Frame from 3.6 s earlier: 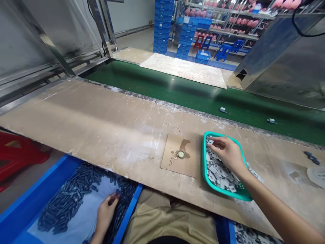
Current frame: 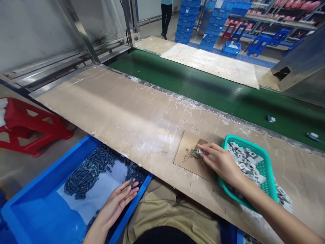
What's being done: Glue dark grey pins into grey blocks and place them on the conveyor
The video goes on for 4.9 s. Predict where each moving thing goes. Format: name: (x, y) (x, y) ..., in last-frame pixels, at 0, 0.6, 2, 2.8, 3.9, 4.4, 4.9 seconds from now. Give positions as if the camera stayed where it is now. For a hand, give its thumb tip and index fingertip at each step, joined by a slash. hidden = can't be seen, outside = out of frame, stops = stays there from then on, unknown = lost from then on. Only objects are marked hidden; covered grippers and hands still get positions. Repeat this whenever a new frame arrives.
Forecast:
light grey block: (200, 152) (202, 168) (300, 126) stops
dark grey pin: (132, 182) (179, 168) (301, 124) stops
light grey block: hidden hidden hidden (248, 151) hidden hidden (243, 111)
dark grey pin: hidden hidden hidden hidden (175, 177) hidden (240, 110)
left hand: (133, 187)/(132, 180) (183, 173)/(178, 168) (135, 164)/(134, 160) (137, 165)/(135, 165) (192, 169)/(188, 163) (205, 175)/(202, 164) unknown
right hand: (201, 153)/(194, 149) (205, 168)/(201, 162) (242, 136)/(243, 138) (229, 150)/(226, 145) (205, 176)/(206, 170) (203, 177)/(204, 170) (238, 114)/(238, 113)

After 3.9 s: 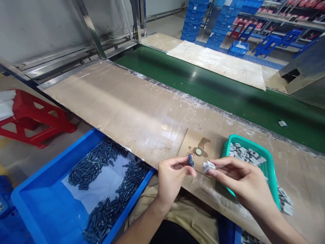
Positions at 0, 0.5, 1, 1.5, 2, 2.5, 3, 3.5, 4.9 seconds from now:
light grey block: hidden hidden (251, 109) (285, 122) stops
dark grey pin: (190, 161) hidden (248, 108) (281, 119) stops
light grey block: hidden hidden hidden hidden hidden (201, 151) (202, 151) (212, 164) (296, 128)
dark grey pin: hidden hidden hidden hidden hidden (129, 168) (154, 177) (203, 163) (292, 126)
left hand: (196, 164)/(192, 159) (209, 170)/(206, 160) unknown
right hand: (209, 171)/(209, 165) (207, 172)/(208, 166) (244, 113)/(244, 113) (248, 147)/(240, 145) (247, 151)/(240, 149) (204, 152)/(201, 151) (204, 152)/(202, 151) (213, 168)/(211, 163) (235, 142)/(238, 148)

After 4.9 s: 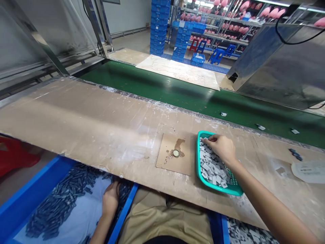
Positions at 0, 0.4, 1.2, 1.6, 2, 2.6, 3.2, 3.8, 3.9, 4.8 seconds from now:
light grey block: hidden (212, 139) (173, 155) (174, 168) (169, 167) (217, 126) stops
dark grey pin: hidden (107, 186) (135, 183) (158, 167) (164, 166) (216, 124) stops
light grey block: hidden hidden hidden hidden hidden hidden hidden (192, 144) (172, 150) (133, 170)
left hand: (119, 186)/(121, 184) (110, 189)/(110, 185) (144, 184)/(145, 180) (168, 173)/(161, 159) (168, 171)/(168, 157) unknown
right hand: (204, 139)/(207, 143) (210, 140)/(209, 140) (178, 155)/(177, 153) (178, 169)/(180, 165) (172, 174)/(175, 167) (216, 110)/(218, 111) (204, 142)/(199, 142) (197, 148)/(197, 144) (184, 152)/(181, 148) (180, 162)/(181, 160)

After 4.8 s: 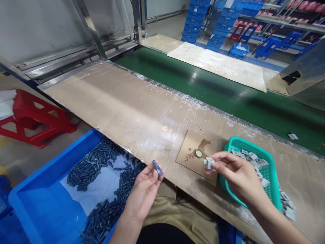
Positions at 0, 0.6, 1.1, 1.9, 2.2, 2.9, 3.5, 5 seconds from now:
light grey block: (209, 163) hidden (251, 114) (283, 119) stops
dark grey pin: (157, 169) hidden (248, 111) (283, 117) stops
light grey block: hidden hidden hidden (239, 147) (235, 146) (200, 153) (205, 166) (291, 116)
dark grey pin: hidden hidden hidden hidden hidden (142, 170) (190, 162) (287, 113)
left hand: (160, 169)/(158, 163) (199, 171)/(192, 166) (125, 152)/(119, 145) (138, 165)/(141, 168) (138, 161)/(136, 163) (137, 173)/(139, 169) (196, 168)/(191, 153) (145, 160)/(144, 161)
right hand: (210, 162)/(210, 160) (201, 176)/(199, 169) (248, 112)/(248, 115) (238, 148)/(236, 146) (239, 145)/(237, 146) (202, 154)/(198, 151) (205, 171)/(204, 164) (245, 153)/(244, 152)

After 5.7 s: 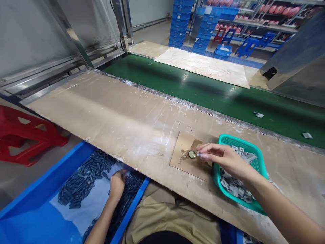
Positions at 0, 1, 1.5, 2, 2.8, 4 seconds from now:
light grey block: (200, 155) (193, 155) (190, 168) (185, 164) (265, 140) (265, 140)
dark grey pin: hidden (148, 179) (178, 166) (180, 163) (264, 138) (264, 138)
left hand: (128, 172)/(128, 172) (150, 177)/(153, 172) (185, 170)/(178, 160) (186, 165)/(184, 161) (102, 168)/(93, 166) unknown
right hand: (201, 155)/(199, 155) (196, 157)/(197, 150) (196, 172)/(200, 163) (189, 166)/(192, 159) (248, 107)/(246, 109) (228, 149)/(226, 147)

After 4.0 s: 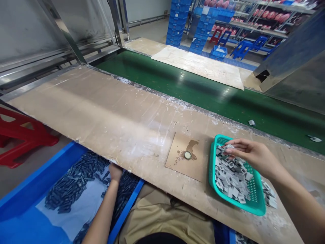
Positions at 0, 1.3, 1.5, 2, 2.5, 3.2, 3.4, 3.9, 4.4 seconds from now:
light grey block: (229, 147) (188, 179) (185, 183) (177, 168) (248, 123) stops
dark grey pin: hidden (171, 174) (176, 176) (177, 164) (246, 121) stops
light grey block: hidden hidden hidden hidden hidden (225, 144) (213, 151) (190, 157) (196, 164)
dark grey pin: hidden hidden hidden hidden hidden hidden hidden (115, 185) (172, 173)
right hand: (223, 151)/(222, 148) (192, 181)/(194, 172) (189, 184)/(191, 178) (183, 167)/(186, 163) (240, 110)/(240, 110) (224, 144)/(217, 140) (213, 153)/(212, 147) (192, 158)/(188, 155) (196, 166)/(194, 161)

